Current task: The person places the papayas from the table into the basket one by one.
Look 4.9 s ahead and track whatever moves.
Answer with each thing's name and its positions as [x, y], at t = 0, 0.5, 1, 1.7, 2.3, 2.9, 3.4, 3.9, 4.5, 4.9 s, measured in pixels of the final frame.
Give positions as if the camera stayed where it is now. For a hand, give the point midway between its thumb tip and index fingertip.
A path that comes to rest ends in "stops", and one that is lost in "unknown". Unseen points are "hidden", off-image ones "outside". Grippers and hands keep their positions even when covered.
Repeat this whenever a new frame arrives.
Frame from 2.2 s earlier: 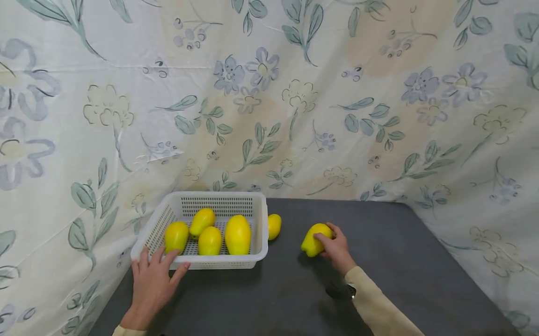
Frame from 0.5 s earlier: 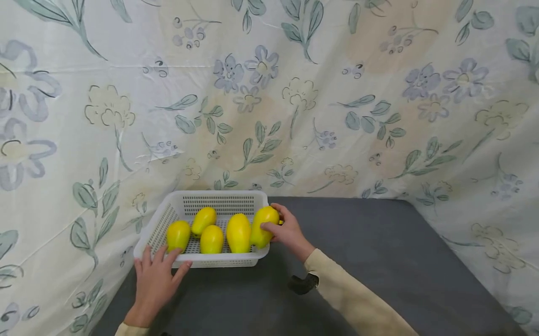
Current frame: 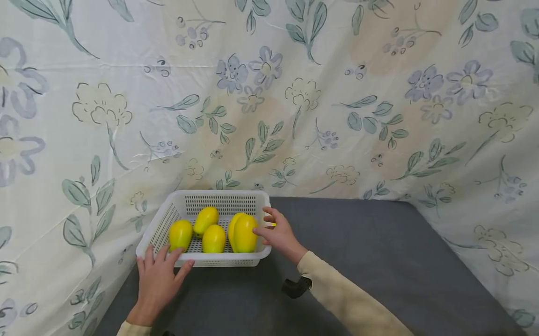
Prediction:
right hand: [259, 220] [260, 222] [276, 221] [344, 233] [349, 236] [339, 228] [300, 217] [279, 219] [277, 221] [279, 223]

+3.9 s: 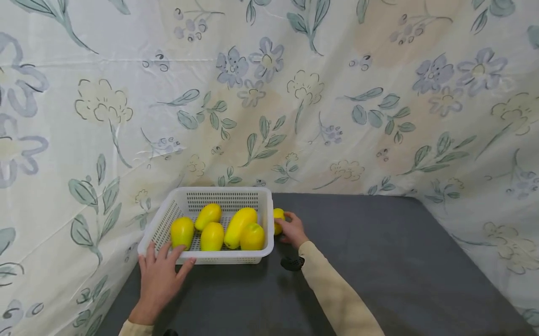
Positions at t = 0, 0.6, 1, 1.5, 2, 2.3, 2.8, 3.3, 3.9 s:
yellow papaya: [278, 220] [277, 224] [277, 226] [306, 230] [345, 240] [353, 244] [354, 247] [352, 249] [342, 243]
right hand: [281, 217] [279, 219] [281, 221] [315, 224] [356, 235] [366, 239] [367, 241] [364, 243] [354, 237]

